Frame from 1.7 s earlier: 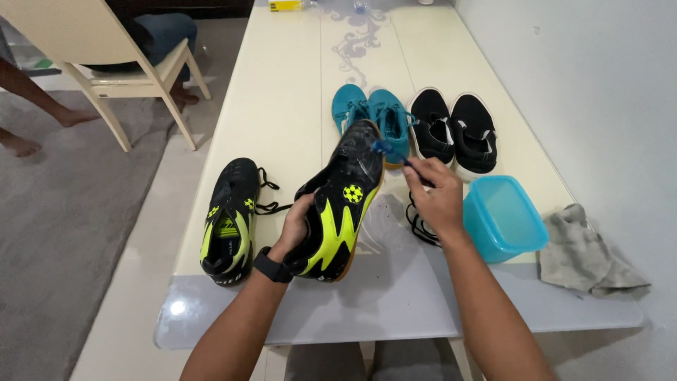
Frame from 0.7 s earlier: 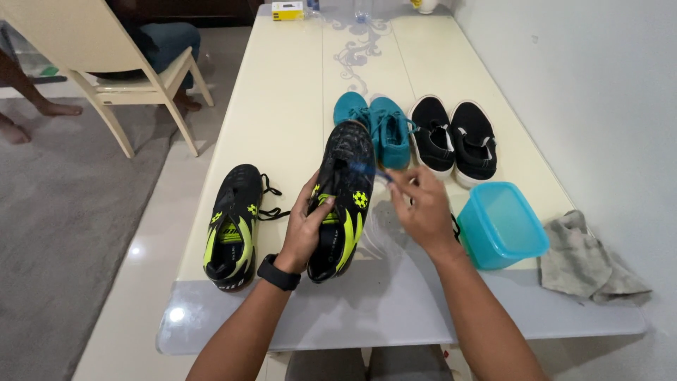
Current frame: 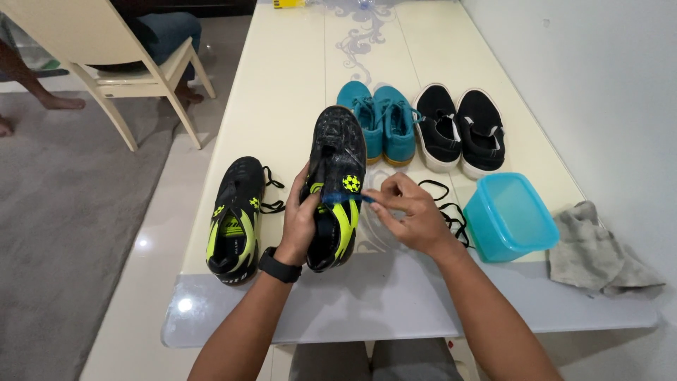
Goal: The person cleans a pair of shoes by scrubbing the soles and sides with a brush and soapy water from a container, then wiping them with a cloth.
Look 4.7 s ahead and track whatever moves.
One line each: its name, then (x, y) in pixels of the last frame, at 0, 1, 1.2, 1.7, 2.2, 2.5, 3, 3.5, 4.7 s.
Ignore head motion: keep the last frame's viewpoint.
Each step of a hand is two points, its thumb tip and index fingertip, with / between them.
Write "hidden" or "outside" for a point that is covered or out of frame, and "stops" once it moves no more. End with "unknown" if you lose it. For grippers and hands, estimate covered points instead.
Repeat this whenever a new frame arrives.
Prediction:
blue toothbrush: (355, 198) (357, 191) (361, 199) (374, 182) (374, 194) (377, 186) (356, 206) (358, 199) (346, 223)
left hand: (322, 192)/(311, 161) (312, 190)/(321, 185) (316, 190)/(323, 188) (323, 188)/(330, 190) (321, 192)/(333, 189) (324, 191)/(326, 170) (325, 186)/(335, 176) (319, 182)/(332, 180) (310, 183)/(324, 179)
right hand: (374, 201)/(360, 190) (375, 197)/(366, 187) (373, 202)/(368, 200) (384, 189)/(379, 179) (383, 199)/(376, 189) (388, 193)/(382, 184) (370, 205)/(360, 200) (372, 205)/(361, 198) (361, 222)/(351, 214)

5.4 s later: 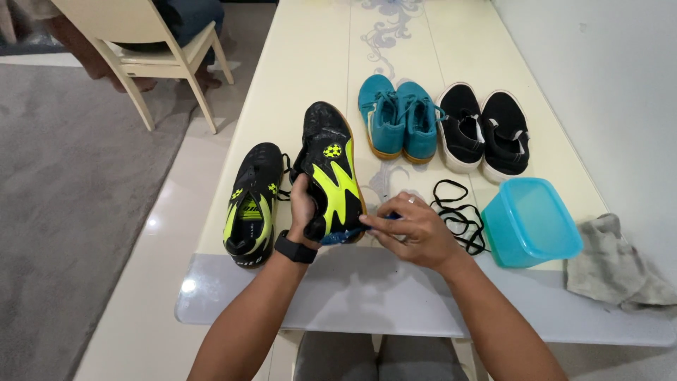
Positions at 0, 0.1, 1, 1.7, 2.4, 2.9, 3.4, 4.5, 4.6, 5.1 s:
black and neon yellow soccer shoe: (328, 174) (326, 173) (325, 174) (328, 171) (337, 176) (348, 178) (363, 182) (356, 181) stops
blue toothbrush: (358, 230) (363, 212) (357, 228) (378, 206) (382, 199) (394, 180) (417, 151) (535, 234) stops
grey cloth: (612, 268) (612, 268) (612, 268) (612, 268) (612, 268) (612, 268) (612, 268) (612, 268) (612, 268) (631, 240)
left hand: (325, 164)/(328, 175) (319, 162)/(329, 166) (322, 156)/(318, 178) (312, 164)/(327, 162) (316, 164)/(329, 162) (332, 176)/(347, 171) (350, 186)/(347, 152) (340, 179)/(341, 155) stops
right hand: (369, 228)/(361, 218) (377, 218)/(368, 206) (372, 227)/(365, 221) (389, 209)/(382, 201) (392, 203)/(386, 193) (402, 185)/(401, 170) (426, 162)/(425, 146) outside (663, 252)/(668, 252) (639, 260)/(653, 262)

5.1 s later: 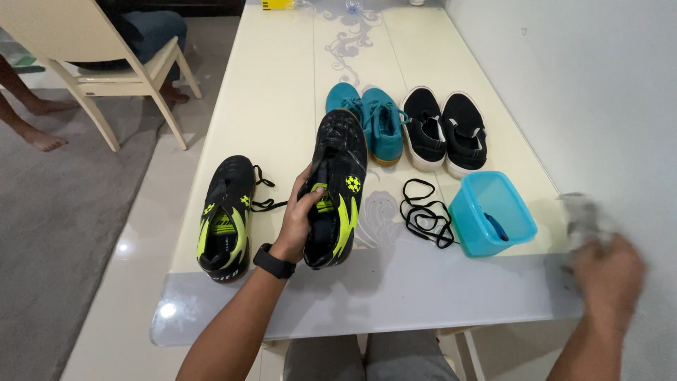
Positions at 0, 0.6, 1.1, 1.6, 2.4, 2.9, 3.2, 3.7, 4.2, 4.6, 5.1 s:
black and neon yellow soccer shoe: (335, 190) (340, 188) (349, 196) (359, 211) (342, 208) (337, 211) (318, 185) (317, 165) (310, 165) (304, 167) (341, 186)
grey cloth: (587, 224) (574, 228) (386, 129) (352, 145) (375, 142) (362, 152) (346, 189) (301, 238) (328, 208) (325, 212) (343, 178)
left hand: (320, 187)/(318, 163) (326, 187)/(318, 160) (345, 205)/(330, 161) (362, 213)/(348, 164) (320, 190)/(324, 166) (325, 193)/(324, 167) (320, 186)/(328, 176) (303, 178)/(329, 181) (317, 189)/(333, 188) (326, 192)/(335, 186) (333, 200)/(324, 178)
right hand: (599, 242)/(612, 243) (589, 237)/(594, 233) (383, 139)/(384, 134) (353, 157)/(358, 135) (372, 173)/(371, 153) (347, 180)/(362, 166) (323, 215)/(342, 193) (313, 271)/(317, 252) (335, 227)/(345, 228) (333, 229)/(353, 218) (347, 194)/(360, 183)

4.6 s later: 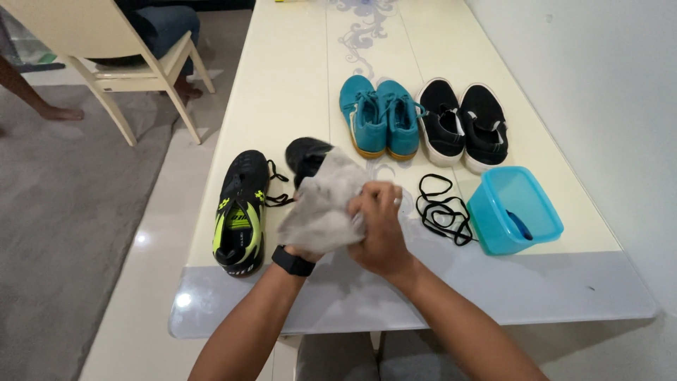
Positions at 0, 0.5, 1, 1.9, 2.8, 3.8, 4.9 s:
black and neon yellow soccer shoe: (309, 161) (346, 180) (348, 180) (355, 214) (369, 203) (350, 202) (336, 163)
grey cloth: (323, 206) (340, 172) (348, 169) (356, 142) (395, 110) (359, 135) (325, 220)
left hand: (331, 186)/(341, 180) (338, 194)/(330, 171) (338, 188)/(321, 156) (361, 215)/(344, 179) (349, 197)/(345, 165) (340, 191)/(335, 168) (340, 191)/(335, 179)
right hand: (335, 224)/(357, 212) (351, 188)/(365, 177) (358, 199)/(370, 170) (345, 178)/(344, 159) (404, 129)/(409, 112) (362, 146)/(376, 136) (348, 239)/(349, 236)

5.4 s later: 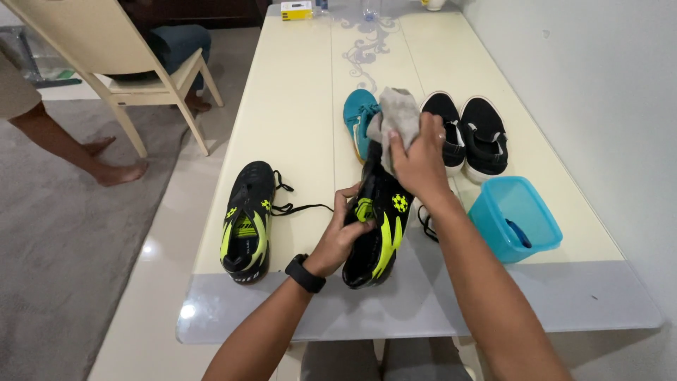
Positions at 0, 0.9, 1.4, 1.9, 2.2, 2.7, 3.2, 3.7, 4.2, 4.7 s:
black and neon yellow soccer shoe: (381, 212) (349, 206) (372, 222) (370, 210) (334, 178) (328, 185) (335, 189) (349, 193) (344, 193) (343, 190)
blue toothbrush: (517, 233) (517, 233) (517, 233) (517, 233) (517, 233) (517, 233) (517, 233) (517, 233) (517, 233) (501, 217)
grey cloth: (396, 122) (370, 138) (364, 174) (414, 139) (366, 207) (399, 241) (641, 252) (554, 265) stops
left hand: (370, 221)/(359, 191) (341, 212)/(339, 190) (359, 234)/(369, 191) (349, 218)/(356, 176) (323, 204)/(323, 198) (308, 182)/(331, 172) (278, 188)/(329, 168) (311, 184)/(353, 175) (325, 190)/(364, 183) (316, 185)/(360, 189)
right hand: (389, 136)/(414, 120) (383, 162)/(390, 148) (371, 178)/(374, 159) (401, 158)/(423, 147) (337, 234)/(380, 209) (401, 255)/(424, 220) (638, 224)/(655, 217) (587, 231)/(620, 221) (538, 218)/(542, 216) (501, 221)/(510, 223)

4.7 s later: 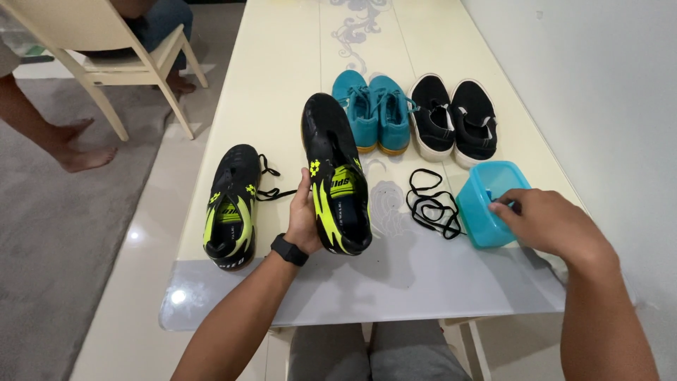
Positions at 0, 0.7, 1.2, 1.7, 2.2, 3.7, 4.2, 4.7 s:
black and neon yellow soccer shoe: (335, 175) (341, 178) (347, 180) (352, 182) (347, 177) (334, 185) (335, 183) (341, 184)
blue toothbrush: (497, 203) (526, 202) (528, 205) (528, 208) (531, 210) (537, 203) (562, 190) (374, 209)
left hand: (307, 170)/(352, 174) (326, 180)/(336, 169) (357, 199)/(342, 168) (362, 202)/(344, 168) (354, 190)/(333, 161) (299, 165)/(344, 171) (301, 163)/(347, 170) (312, 163)/(351, 170)
right hand: (495, 207)/(503, 209) (554, 215)/(544, 206) (554, 223)/(547, 212) (557, 226)/(548, 216) (558, 223)/(551, 214) (565, 224)/(558, 210) (582, 231)/(579, 216) (404, 211)/(396, 204)

